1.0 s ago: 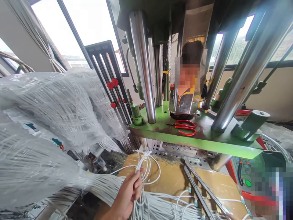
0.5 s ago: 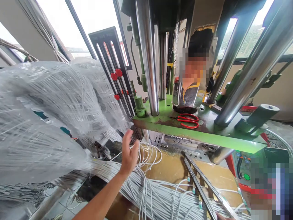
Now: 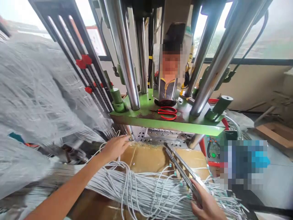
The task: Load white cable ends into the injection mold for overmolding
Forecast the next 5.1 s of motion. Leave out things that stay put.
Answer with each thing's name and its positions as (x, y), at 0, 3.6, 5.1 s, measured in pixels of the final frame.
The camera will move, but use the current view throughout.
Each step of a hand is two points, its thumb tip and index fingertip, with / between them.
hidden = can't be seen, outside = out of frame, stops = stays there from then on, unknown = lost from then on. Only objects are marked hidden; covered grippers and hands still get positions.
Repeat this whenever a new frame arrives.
bunch of white cables: (161, 183) (160, 154) (160, 154)

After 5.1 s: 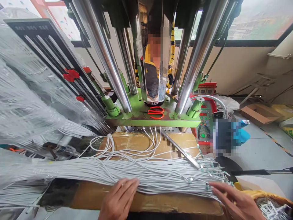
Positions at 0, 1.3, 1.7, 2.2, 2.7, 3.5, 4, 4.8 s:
long metal jig bar: (180, 150) (180, 150) (180, 150) (180, 150) (175, 137) (172, 160) stops
bunch of white cables: hidden (150, 177) (150, 203) (152, 209) (147, 188) (164, 188) (166, 180) (159, 176)
left hand: (135, 186)/(144, 176) (138, 185)/(142, 185) (155, 205)/outside (158, 197)/(164, 206) (158, 178)/(158, 182) (169, 186)/(179, 184) (170, 183)/(175, 179) (164, 172)/(171, 171)
right hand: (207, 182)/(202, 174) (178, 175)/(173, 172) (170, 201)/(169, 200) (165, 182)/(156, 173) (184, 142)/(180, 136) (177, 177)/(173, 160) (178, 181)/(170, 165) (174, 178)/(172, 160)

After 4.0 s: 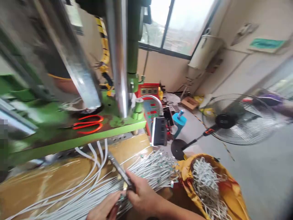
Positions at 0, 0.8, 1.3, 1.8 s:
bunch of white cables: (114, 205) (106, 204) (107, 195) (104, 188)
left hand: (121, 204)/(127, 195) (114, 194)/(123, 188) (116, 184)/(123, 176) (112, 180)/(117, 177)
right hand: (130, 195)/(120, 182) (126, 194)/(125, 172) (125, 192)/(125, 171) (127, 192)/(129, 170)

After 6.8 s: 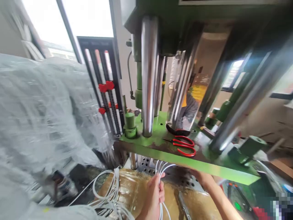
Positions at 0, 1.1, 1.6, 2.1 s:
long metal jig bar: (184, 207) hidden hidden outside
bunch of white cables: (160, 178) (139, 215) (130, 200) (122, 187)
left hand: (161, 172)/(165, 175) (130, 205)/(130, 219) unknown

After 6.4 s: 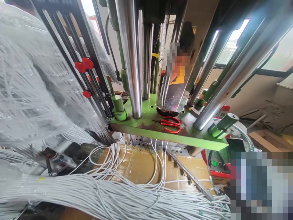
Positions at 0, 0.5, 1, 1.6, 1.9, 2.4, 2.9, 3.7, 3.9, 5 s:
long metal jig bar: (189, 174) (189, 174) (189, 174) (189, 174) (189, 174) (189, 174) (189, 174) (182, 155) (184, 167) (176, 189)
bunch of white cables: hidden hidden hidden (168, 187) (168, 183) (163, 210) outside (158, 213) (160, 212) (166, 215)

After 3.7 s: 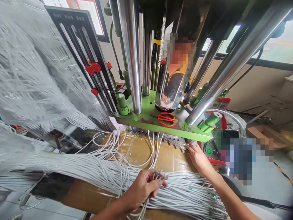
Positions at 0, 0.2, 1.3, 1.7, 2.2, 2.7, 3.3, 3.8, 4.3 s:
long metal jig bar: (179, 143) (179, 153) (174, 171) stops
bunch of white cables: (153, 185) (155, 185) (160, 188) (157, 177) (159, 184) (161, 183) (158, 181) (157, 180) (153, 176)
left hand: (166, 181)/(166, 182) (167, 184)/(164, 194) (173, 186)/(173, 191) (169, 176)/(167, 177) (160, 187)/(173, 184) (165, 178)/(172, 178) (164, 169)/(168, 170) (163, 168)/(169, 169) (158, 161)/(159, 158)
right hand: (190, 152)/(186, 147) (190, 165)/(185, 161) (174, 196)/(172, 174) (174, 190)/(173, 173) stops

